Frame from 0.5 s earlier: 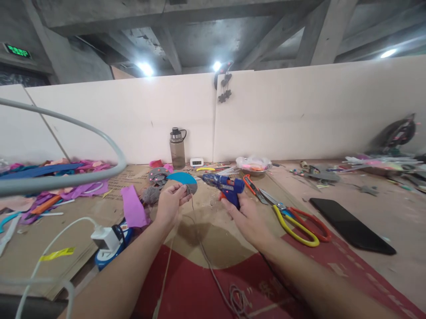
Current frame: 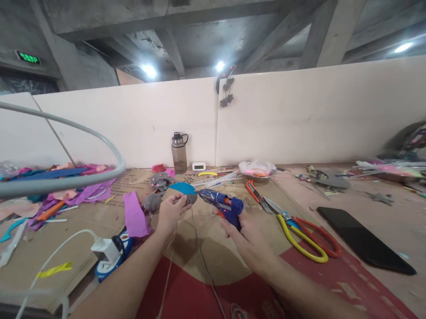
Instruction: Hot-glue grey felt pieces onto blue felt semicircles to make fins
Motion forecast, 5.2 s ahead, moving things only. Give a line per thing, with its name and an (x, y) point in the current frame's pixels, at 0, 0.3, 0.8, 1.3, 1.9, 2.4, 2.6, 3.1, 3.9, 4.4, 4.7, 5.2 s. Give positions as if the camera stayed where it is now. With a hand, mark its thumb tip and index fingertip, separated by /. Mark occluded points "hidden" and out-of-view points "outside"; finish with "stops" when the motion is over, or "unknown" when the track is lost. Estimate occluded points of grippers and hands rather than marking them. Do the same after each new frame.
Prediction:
blue felt semicircle with grey felt piece and string: (184, 191) (188, 190) (190, 192) (191, 190) (193, 191) (193, 192) (193, 192) (193, 191) (191, 190) stops
left hand: (189, 196)/(185, 198) (195, 195)/(190, 197) (195, 197)/(191, 199) (197, 197)/(193, 199) (198, 198)/(194, 200) (198, 198)/(195, 200) (198, 198)/(194, 200) (197, 197)/(194, 199) (195, 196)/(192, 199) stops

